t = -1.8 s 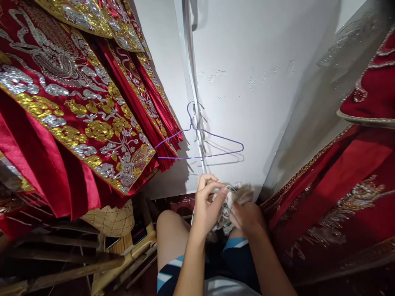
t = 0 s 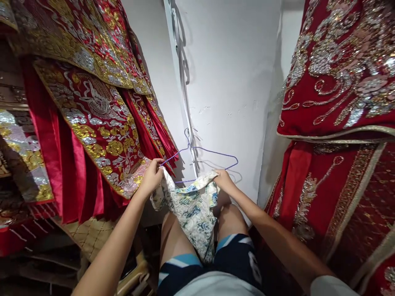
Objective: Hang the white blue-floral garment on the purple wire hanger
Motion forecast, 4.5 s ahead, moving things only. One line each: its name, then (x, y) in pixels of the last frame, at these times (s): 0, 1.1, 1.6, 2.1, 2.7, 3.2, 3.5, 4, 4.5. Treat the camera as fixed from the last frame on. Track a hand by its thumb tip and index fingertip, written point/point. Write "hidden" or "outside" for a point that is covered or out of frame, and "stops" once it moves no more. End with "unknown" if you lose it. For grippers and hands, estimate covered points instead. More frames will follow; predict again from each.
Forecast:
white blue-floral garment: (193, 210) (202, 198) (199, 195) (202, 195) (198, 192) (142, 235) (185, 215) (198, 195) (192, 192)
purple wire hanger: (196, 161) (194, 155) (189, 156) (190, 159) (186, 148) (171, 187) (187, 183) (192, 163) (195, 172)
left hand: (163, 168)/(165, 163) (168, 154)/(169, 153) (165, 161)/(170, 156) (167, 164)/(168, 166) (168, 155)/(165, 162) unknown
right hand: (213, 179)/(211, 180) (231, 160)/(230, 162) unknown

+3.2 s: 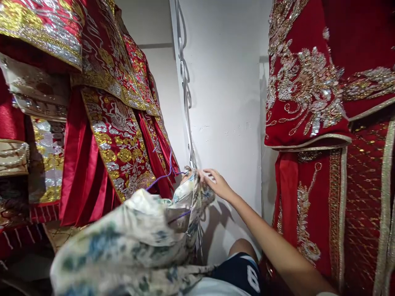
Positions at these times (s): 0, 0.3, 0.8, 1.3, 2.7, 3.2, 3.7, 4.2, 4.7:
white blue-floral garment: (136, 243) (181, 225) (196, 206) (190, 204) (198, 211) (192, 208) (204, 211) (209, 229) (213, 232)
purple wire hanger: (170, 185) (185, 183) (190, 166) (192, 173) stops
right hand: (203, 176)/(201, 177) (226, 183)/(223, 186) (225, 167)/(224, 170) (201, 211)/(203, 219) (198, 173)/(197, 177) (199, 192)/(200, 199) (206, 196)/(207, 202) (196, 219)/(198, 215) (210, 213)/(213, 211)

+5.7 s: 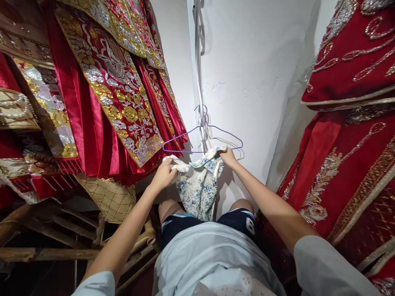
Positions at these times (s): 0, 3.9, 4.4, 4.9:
white blue-floral garment: (197, 183) (196, 169) (195, 168) (199, 170)
right hand: (217, 151)/(216, 153) (212, 166)/(210, 180) (202, 172)/(207, 180) (203, 177)/(206, 183)

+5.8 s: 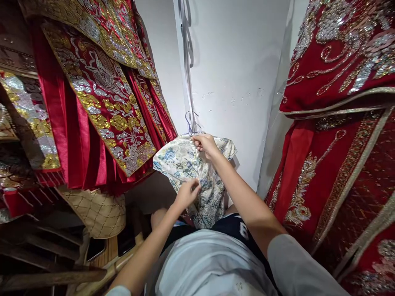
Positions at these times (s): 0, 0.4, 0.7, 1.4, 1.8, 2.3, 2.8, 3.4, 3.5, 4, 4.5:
white blue-floral garment: (199, 173) (197, 180) (190, 179) (210, 195) (201, 197) (192, 184) (199, 182) (200, 181) (200, 181) (202, 176) (201, 178)
left hand: (199, 185)/(198, 185) (191, 139)/(191, 142) (151, 145)/(159, 147) (204, 163)/(204, 165) (192, 199)/(186, 204) (160, 161)/(162, 165) (169, 148)/(169, 151) (166, 144)/(163, 149) (166, 143)/(162, 149) (170, 141)/(170, 145) (171, 142)/(166, 145)
right hand: (192, 137)/(193, 140) (192, 147)/(194, 149) (195, 171)/(197, 176) (204, 171)/(200, 175) (212, 161)/(208, 159) (213, 155)/(215, 158) (225, 146)/(227, 136) (234, 146)/(233, 146) (234, 145)/(234, 139) unknown

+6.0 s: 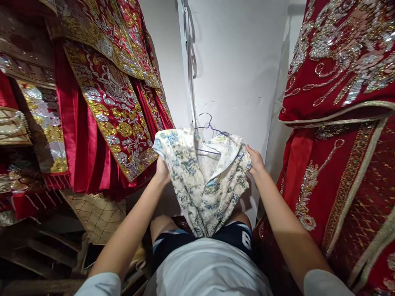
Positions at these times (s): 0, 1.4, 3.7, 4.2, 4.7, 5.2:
white blue-floral garment: (202, 181) (189, 185) (207, 184) (211, 208) (198, 197) (189, 188)
purple wire hanger: (209, 140) (194, 152) stops
right hand: (242, 143)/(240, 149) (202, 203)/(205, 207) (209, 200)/(212, 203) (203, 191)/(198, 183) (216, 162)/(215, 157) (213, 165)/(214, 166)

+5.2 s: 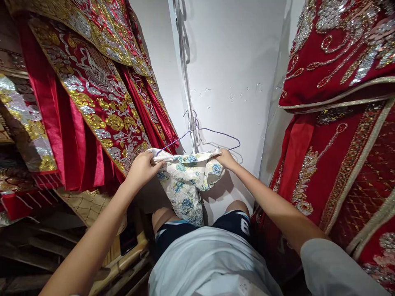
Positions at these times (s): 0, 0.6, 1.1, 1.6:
white blue-floral garment: (187, 181) (201, 179) (203, 171) (200, 176)
purple wire hanger: (196, 141) (200, 136) (196, 132) (193, 137)
left hand: (164, 162)/(155, 165) (178, 143)/(181, 143) (170, 144)/(169, 143) (168, 145)/(168, 148)
right hand: (212, 156)/(213, 158) (230, 144)/(235, 130) (229, 133)/(227, 141) (220, 146)/(224, 146)

